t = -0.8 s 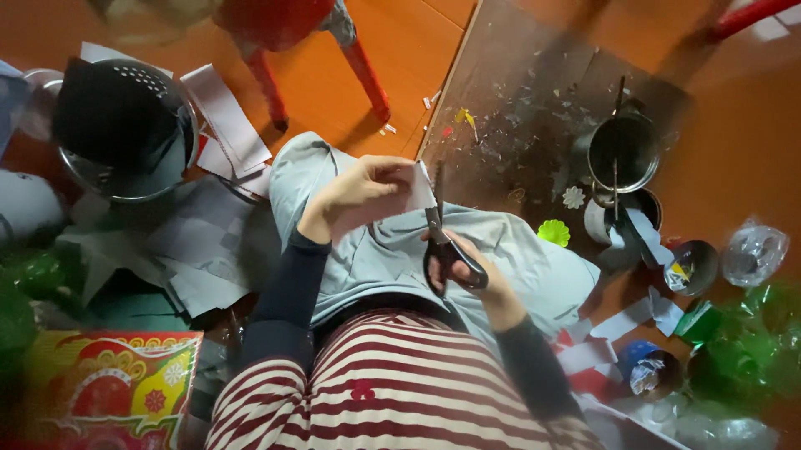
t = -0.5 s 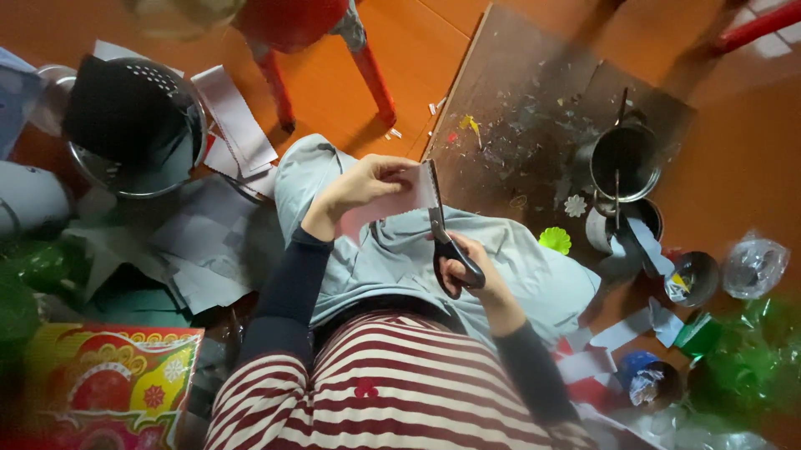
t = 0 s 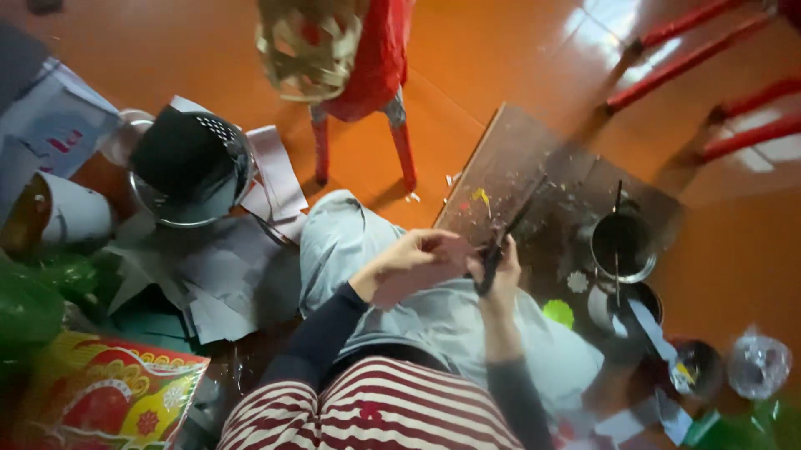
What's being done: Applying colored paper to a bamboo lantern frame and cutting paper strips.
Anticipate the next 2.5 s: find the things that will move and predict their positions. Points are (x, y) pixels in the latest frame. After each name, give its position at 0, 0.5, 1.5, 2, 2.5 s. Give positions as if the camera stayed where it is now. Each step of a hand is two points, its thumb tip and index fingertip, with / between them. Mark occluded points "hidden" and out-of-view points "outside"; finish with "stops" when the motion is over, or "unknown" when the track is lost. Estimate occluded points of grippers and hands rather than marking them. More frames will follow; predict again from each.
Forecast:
black-handled pinking scissors: (499, 240) (579, 241) (453, 276) (462, 274) (467, 281)
pale pink paper strip: (432, 269) (482, 261) (403, 232) (415, 244) (432, 251)
left hand: (444, 261)/(459, 248) (410, 258)/(415, 256) (410, 210)/(424, 212) (418, 237)/(431, 239) (422, 253)/(424, 260)
right hand: (468, 257)/(492, 230) (513, 256)/(534, 232) (449, 321)/(440, 275) (481, 312)/(448, 275) (487, 313)/(449, 284)

